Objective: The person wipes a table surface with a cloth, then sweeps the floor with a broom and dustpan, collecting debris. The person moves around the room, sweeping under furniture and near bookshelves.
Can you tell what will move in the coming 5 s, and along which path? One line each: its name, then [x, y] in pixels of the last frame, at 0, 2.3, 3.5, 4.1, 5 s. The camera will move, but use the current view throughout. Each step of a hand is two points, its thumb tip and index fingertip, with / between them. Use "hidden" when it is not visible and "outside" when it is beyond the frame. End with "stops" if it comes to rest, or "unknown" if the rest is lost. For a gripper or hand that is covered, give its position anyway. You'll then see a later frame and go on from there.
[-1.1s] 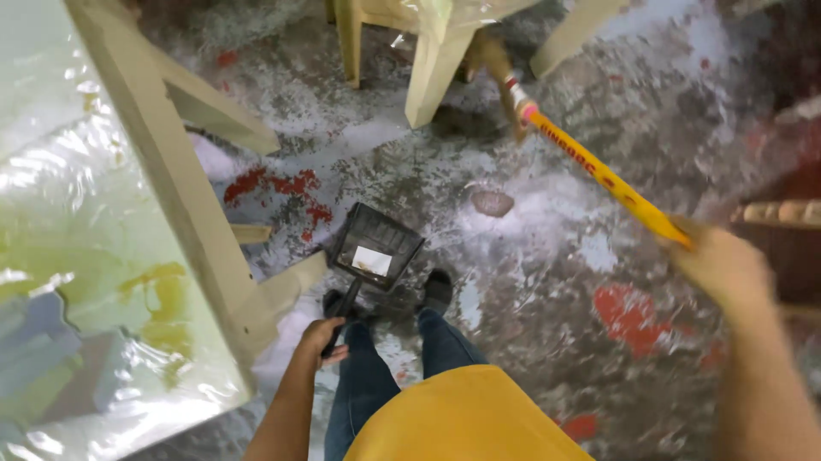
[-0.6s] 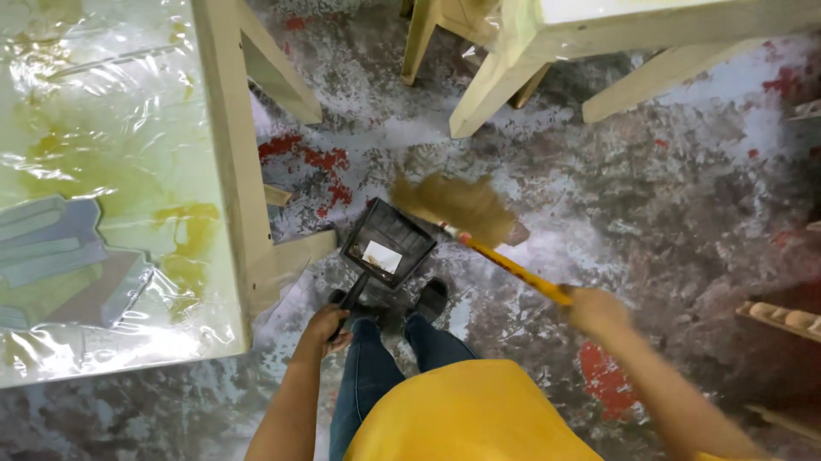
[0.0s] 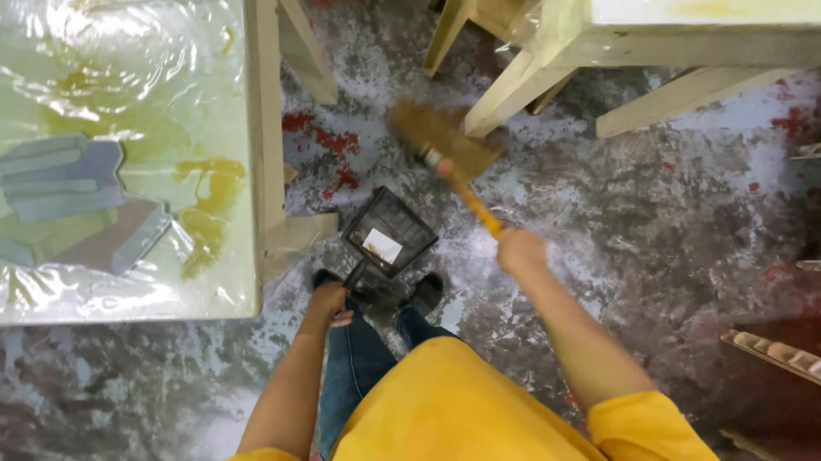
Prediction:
straw broom with yellow handle: [454, 182] [521, 213] [525, 314] [360, 390] [280, 408]
black long-handled dustpan: [386, 239] [338, 293] [282, 348] [256, 400] [223, 423]
left hand: [352, 295]/[348, 288] [305, 398]/[304, 394] [253, 442]/[256, 441] [237, 460]/outside outside
right hand: [509, 253]/[508, 244] [653, 300]/[662, 272] [648, 428]/[646, 409] [419, 454]/[428, 436] [341, 457]/[354, 439]

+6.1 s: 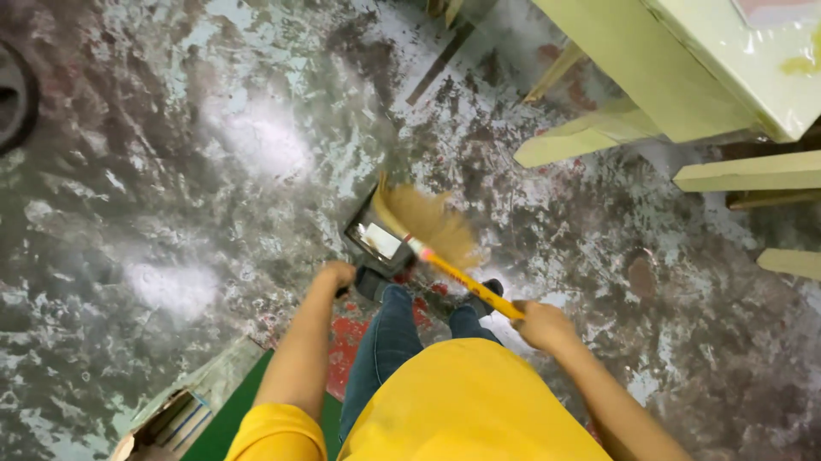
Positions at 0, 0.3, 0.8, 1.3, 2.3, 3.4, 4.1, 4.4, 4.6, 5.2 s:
straw broom with yellow handle: [443, 265] [478, 254] [540, 168] [417, 111] outside outside outside outside outside outside
black long-handled dustpan: [377, 236] [364, 227] [302, 209] [261, 122] outside outside outside outside outside outside
left hand: [349, 288]/[346, 293] [321, 288]/[324, 294] [283, 318]/[287, 307] [258, 269]/[246, 248] [218, 150]/[218, 165] [146, 109]/[146, 118] outside/[7, 8] outside outside outside
right hand: [522, 324]/[522, 309] [622, 344]/[621, 315] [612, 258]/[627, 238] [518, 166]/[522, 151] [392, 27]/[398, 13] [336, 25]/[348, 9] outside outside outside outside

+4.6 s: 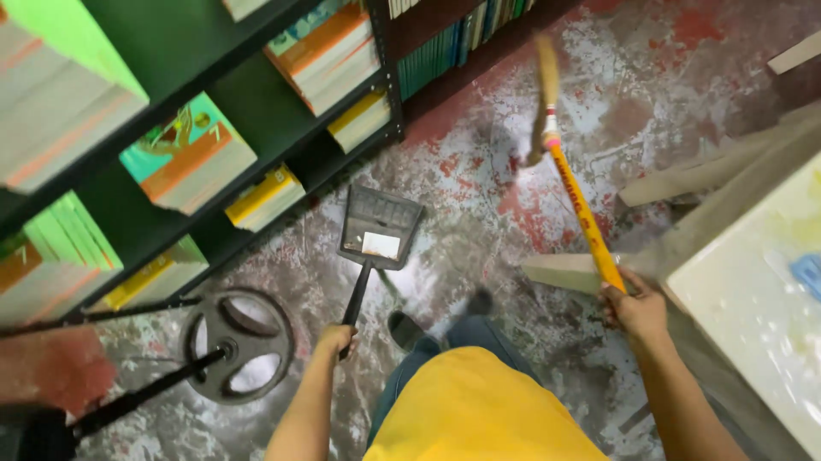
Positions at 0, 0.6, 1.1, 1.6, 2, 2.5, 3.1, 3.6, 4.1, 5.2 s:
straw broom with yellow handle: [566, 174] [517, 124] [465, 141] [573, 175] [454, 202] [550, 176] [496, 198] [503, 177] [543, 190] [544, 206]
black long-handled dustpan: [380, 234] [392, 174] [398, 160] [397, 168] [394, 179] [400, 178] [404, 163] [403, 165] stops
left hand: [358, 333]/[353, 341] [362, 229]/[357, 239] [360, 188]/[358, 192] [351, 200]/[340, 202] [349, 211]/[341, 214] [343, 206]/[336, 214] [352, 196]/[341, 199] [349, 187]/[346, 194] [349, 195]/[341, 198] [342, 198]/[339, 200]
right hand: [605, 287]/[620, 272] [525, 190]/[532, 187] [528, 219]/[533, 224] [559, 264]/[575, 256] [486, 272]/[491, 265] [590, 290]/[606, 276] [500, 277]/[511, 269] [580, 292]/[595, 267] [534, 263]/[548, 262] [537, 291]/[553, 284]

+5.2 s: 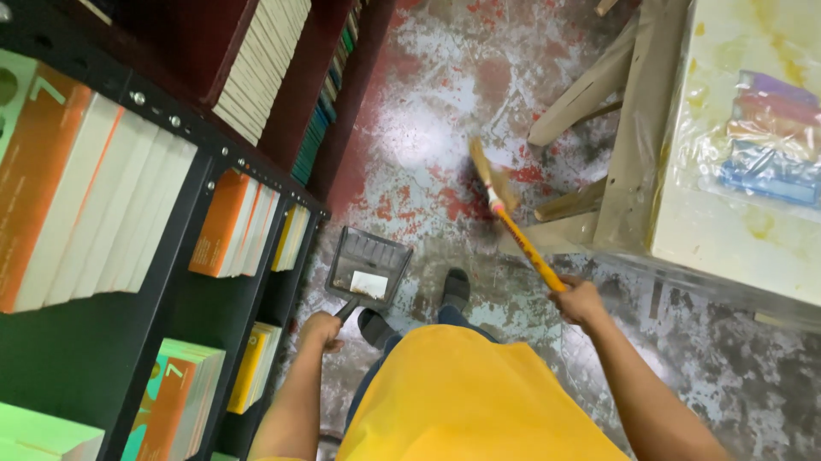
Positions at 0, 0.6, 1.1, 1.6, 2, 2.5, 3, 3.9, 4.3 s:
straw broom with yellow handle: [507, 222] [455, 284] [526, 337] [591, 386] [640, 423] [543, 388] [641, 405] [582, 398] [596, 311]
black long-handled dustpan: [367, 273] [362, 275] [376, 282] [425, 301] [467, 323] [454, 335] [456, 341] [451, 333] [444, 300]
left hand: [343, 338]/[338, 338] [339, 344]/[336, 343] [337, 360]/[329, 358] [361, 360]/[348, 360] [401, 363]/[383, 357] [409, 366]/[399, 360] [428, 373]/[407, 377] [403, 365]/[404, 367] [391, 364]/[392, 366]
right hand: [553, 297]/[559, 280] [600, 383]/[595, 356] unknown

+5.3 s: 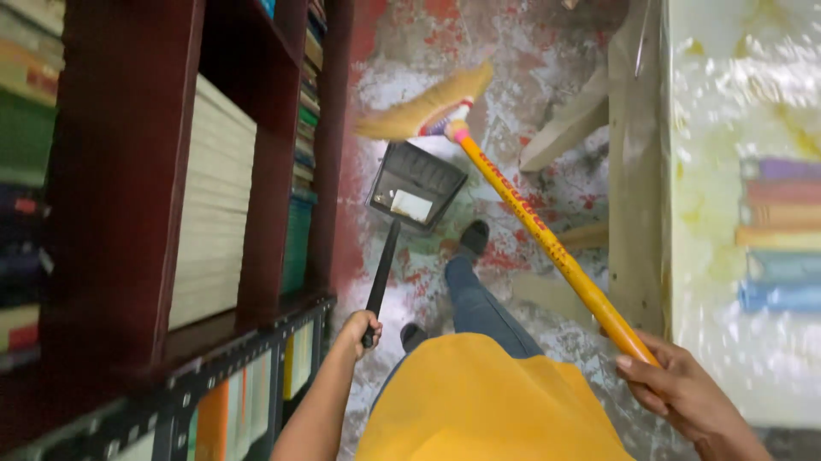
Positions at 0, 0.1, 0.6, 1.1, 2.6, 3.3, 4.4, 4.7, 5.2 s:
straw broom with yellow handle: [494, 177] [500, 145] outside outside outside outside outside outside outside
black long-handled dustpan: [414, 195] [412, 181] [385, 61] outside outside outside outside outside outside
left hand: [373, 324]/[377, 325] [373, 297]/[376, 300] [374, 182]/[373, 187] [361, 25]/[361, 26] outside outside outside outside outside
right hand: [624, 364]/[608, 339] [618, 313]/[604, 297] [571, 1]/outside outside outside outside outside outside outside

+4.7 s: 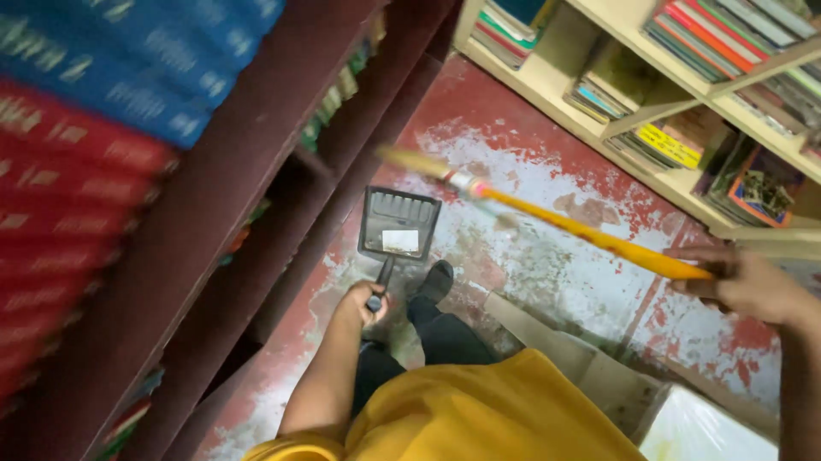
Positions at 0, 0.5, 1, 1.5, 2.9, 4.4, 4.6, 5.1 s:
straw broom with yellow handle: [520, 205] [447, 239] [428, 223] [430, 229] [362, 332] outside outside outside
black long-handled dustpan: [398, 230] [350, 303] [342, 325] [347, 326] [338, 399] outside outside outside
left hand: [381, 291]/[384, 292] [349, 383]/[347, 385] [364, 381]/[366, 384] [371, 370]/[377, 369] [362, 436]/[364, 434] outside outside outside
right hand: [678, 291]/[664, 262] [511, 308]/[512, 286] [582, 240]/[557, 214] [574, 200]/[550, 186] [431, 299]/[419, 287] outside outside outside

